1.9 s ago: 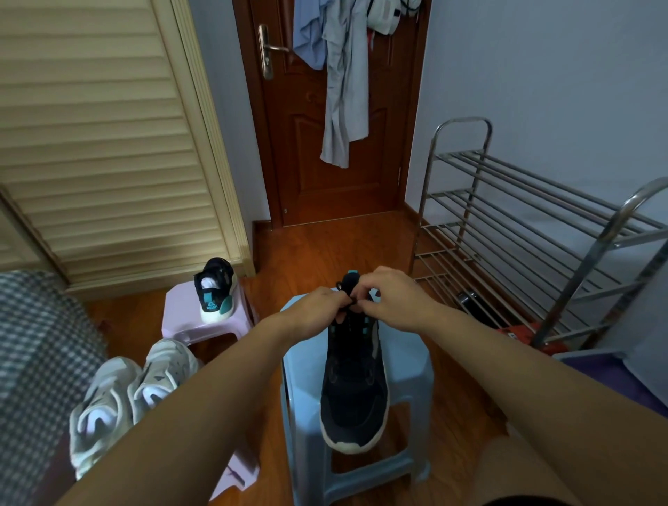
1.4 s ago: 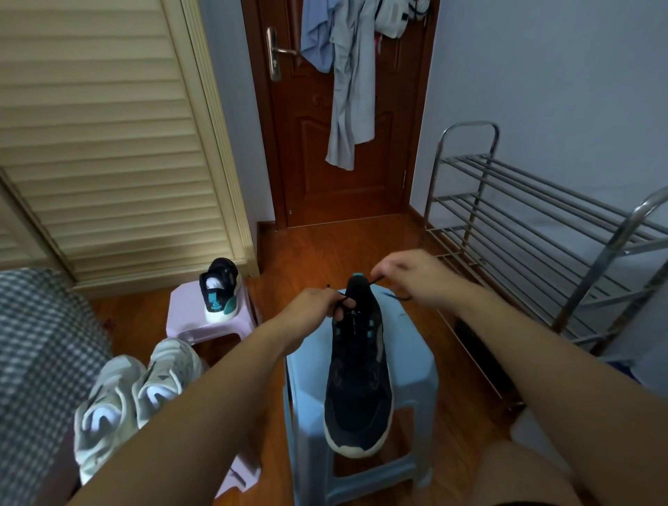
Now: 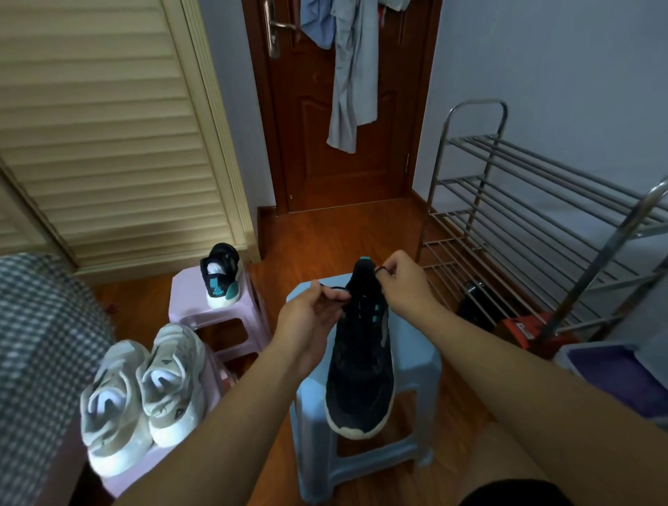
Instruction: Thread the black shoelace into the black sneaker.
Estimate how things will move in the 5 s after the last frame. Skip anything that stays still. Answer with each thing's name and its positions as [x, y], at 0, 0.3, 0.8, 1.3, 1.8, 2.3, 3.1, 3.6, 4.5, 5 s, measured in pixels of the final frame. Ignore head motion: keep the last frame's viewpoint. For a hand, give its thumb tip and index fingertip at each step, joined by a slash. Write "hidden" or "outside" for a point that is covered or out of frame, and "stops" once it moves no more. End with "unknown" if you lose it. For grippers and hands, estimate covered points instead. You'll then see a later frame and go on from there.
black sneaker with teal accents: [361, 353] [361, 353] [361, 353] [361, 353] [361, 353] [367, 350] [358, 348] [356, 348] [344, 332] [214, 343]
black shoelace: [361, 292] [358, 288] [364, 283] [347, 287] [352, 285] [345, 307] stops
left hand: [319, 285]/[335, 298] [329, 283]/[342, 295] [346, 271]/[357, 282] [337, 285]/[336, 278] [345, 283]/[327, 301] [362, 329]/[341, 301] [334, 317]/[333, 322] [339, 315]/[334, 335] [367, 393]/[317, 329] [150, 378]/[159, 308]
right hand: [381, 268]/[384, 271] [386, 264]/[387, 265] [385, 260]/[385, 273] [347, 290]/[344, 294] [361, 273]/[356, 274] [404, 276]/[357, 255] [358, 313]/[362, 322] [371, 319]/[372, 324] [387, 309]/[350, 288] [283, 343]/[282, 323]

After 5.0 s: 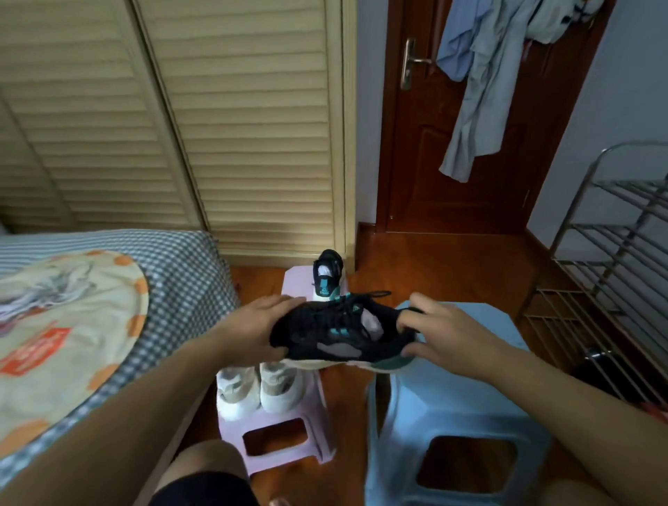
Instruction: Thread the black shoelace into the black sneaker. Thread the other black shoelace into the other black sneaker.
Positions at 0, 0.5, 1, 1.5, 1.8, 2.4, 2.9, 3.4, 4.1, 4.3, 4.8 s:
black sneaker with teal accents: [344, 334] [379, 255] [384, 270] [338, 279] [320, 275] stops
black sneaker with teal accents: [328, 274] [328, 274] [326, 270] [256, 251] [240, 259] [391, 294] [479, 355] hidden hidden hidden [476, 334]
black shoelace: hidden hidden hidden hidden hidden hidden hidden outside outside outside [102, 363]
left hand: [290, 348]/[303, 294] [312, 295]/[307, 282] [328, 283]/[322, 275] [255, 264]/[248, 254] [239, 271]/[233, 262] [333, 289]/[338, 271] [385, 359]/[396, 344] [58, 502]/[82, 474] outside outside [71, 366]/[89, 368]
right hand: [402, 351]/[405, 333] [375, 260]/[390, 251] [383, 270]/[394, 264] [340, 275]/[348, 272] [312, 279]/[320, 269] [394, 300]/[378, 246] [457, 324]/[502, 303] [138, 410]/[137, 395] outside outside [212, 341]/[200, 344]

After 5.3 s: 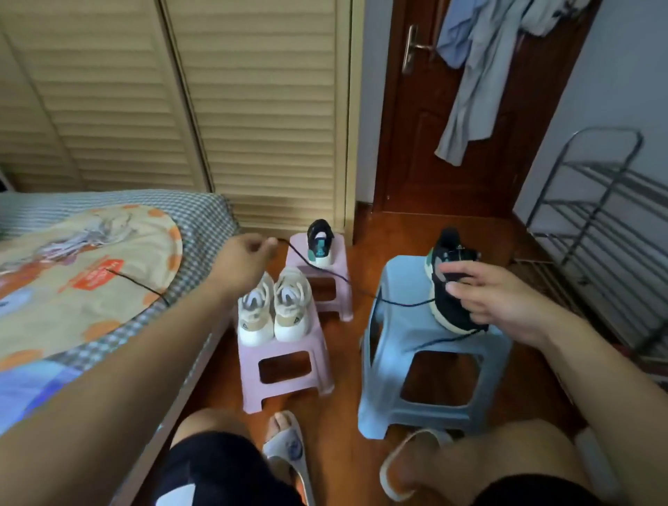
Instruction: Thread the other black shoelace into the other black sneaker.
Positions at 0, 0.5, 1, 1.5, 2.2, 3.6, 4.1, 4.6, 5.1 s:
black sneaker with teal accents: [452, 278] [452, 278] [452, 278] [452, 278] [452, 278] [452, 278] [452, 278] [452, 278] [368, 324]
black shoelace: [350, 284] [417, 287] [372, 306] [340, 361] [313, 401] [430, 377] [413, 413] [391, 479] outside
blue plastic stool: [428, 339] [428, 339] [428, 339] [428, 339] [428, 339] [435, 332] [414, 355] [400, 380] [393, 415]
left hand: [275, 240]/[273, 260] [330, 306]/[329, 314] [226, 304]/[236, 305] [229, 291]/[239, 277] [299, 381]/[308, 391] [362, 318]/[370, 316] [360, 336]/[358, 319] [307, 369]/[320, 359] [340, 368]/[313, 335]
right hand: [447, 287]/[435, 267] [496, 265]/[485, 280] [482, 307]/[477, 326] [444, 402]/[441, 403] [433, 326]/[423, 328] [493, 276]/[495, 301] [456, 340]/[466, 346] [412, 348]/[430, 328] [413, 364]/[404, 331]

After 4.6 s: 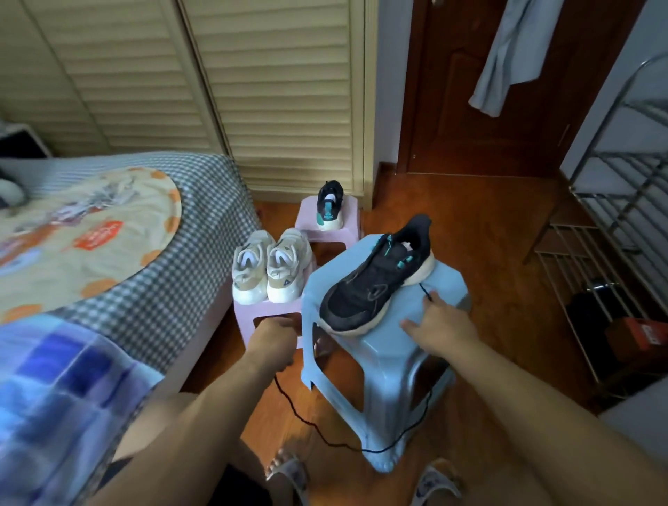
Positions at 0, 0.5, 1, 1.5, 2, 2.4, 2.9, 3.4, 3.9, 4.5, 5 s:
black sneaker with teal accents: [377, 276] [361, 293] [362, 294] [364, 288] [362, 289] [362, 289] [360, 290] [358, 288] [349, 281] [340, 294] [340, 294]
black shoelace: [355, 449] [332, 481] [328, 469] [351, 477] [352, 479] [351, 477] [350, 477] [351, 471] [351, 446] [341, 463] [340, 457]
blue plastic stool: [381, 349] [361, 377] stops
left hand: [284, 334]/[301, 325] [312, 335]/[290, 299] [347, 356]/[317, 313] [367, 350]/[341, 302] [369, 351]/[341, 303] [369, 351]/[340, 303] [369, 352]/[341, 303] [371, 356]/[342, 306] [356, 342]/[361, 308] [333, 336]/[334, 318] [319, 310]/[325, 319]
right hand: [403, 317]/[428, 296] [394, 334]/[388, 298] [392, 322]/[385, 336] [382, 314]/[381, 330] [381, 316]/[378, 327] [382, 314]/[379, 326] [382, 307]/[381, 318] [380, 297]/[382, 306] [349, 280]/[358, 310] [343, 305]/[332, 318] [364, 252]/[356, 242]

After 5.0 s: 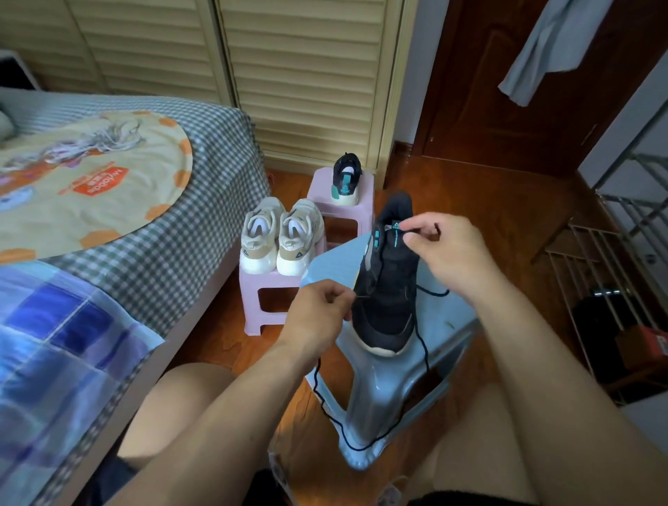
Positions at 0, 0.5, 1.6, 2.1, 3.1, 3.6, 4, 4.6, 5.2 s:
black sneaker with teal accents: [387, 280] [384, 277] [395, 278] [392, 280] [385, 283] [391, 283] [391, 283] [391, 283] [402, 274]
black shoelace: [367, 447] [370, 445] [375, 439] [374, 436] [384, 409] [375, 382] [375, 381] [397, 201] [415, 204]
left hand: [350, 288]/[356, 299] [343, 291]/[344, 286] [348, 274]/[353, 279] [347, 274]/[353, 285] [393, 207]/[398, 212] [391, 183]/[394, 182] [412, 160]/[417, 157] [416, 135]/[423, 133] [401, 284]/[383, 238]
right hand: [408, 230]/[400, 218] [396, 256]/[416, 243] [402, 255]/[423, 248] [402, 255]/[423, 248] [401, 259]/[420, 249] [421, 159]/[398, 179] [398, 169]/[406, 202] [402, 133]/[418, 171] [464, 122]/[443, 149]

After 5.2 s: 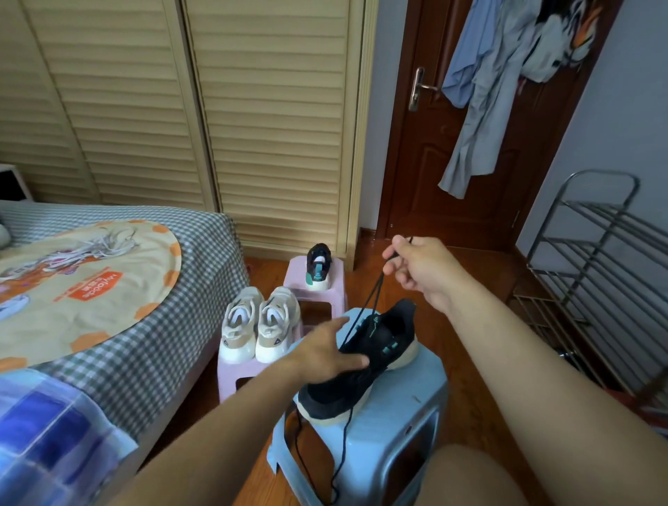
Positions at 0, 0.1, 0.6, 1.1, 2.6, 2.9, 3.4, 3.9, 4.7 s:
black sneaker with teal accents: [365, 355] [369, 356] [377, 369] [369, 365] [366, 373] [364, 376] [362, 377] [361, 372] [351, 353]
black shoelace: [369, 297] [385, 282] [403, 259] [404, 248] [405, 355] [405, 363] [404, 374] [406, 372] [389, 285]
left hand: [367, 363]/[350, 324] [368, 389]/[353, 349] [397, 328]/[384, 310] [388, 318]/[391, 317] [358, 406]/[332, 375] [346, 395]/[322, 416] [345, 414]/[344, 424] [348, 394]/[343, 403] [353, 427]/[359, 401]
right hand: [396, 240]/[384, 258] [420, 212]/[404, 227] [456, 175]/[436, 181] [457, 152]/[442, 158] [380, 291]/[372, 311] [380, 303]/[373, 322] [367, 316]/[363, 336] [373, 312]/[367, 333] [403, 251]/[391, 270]

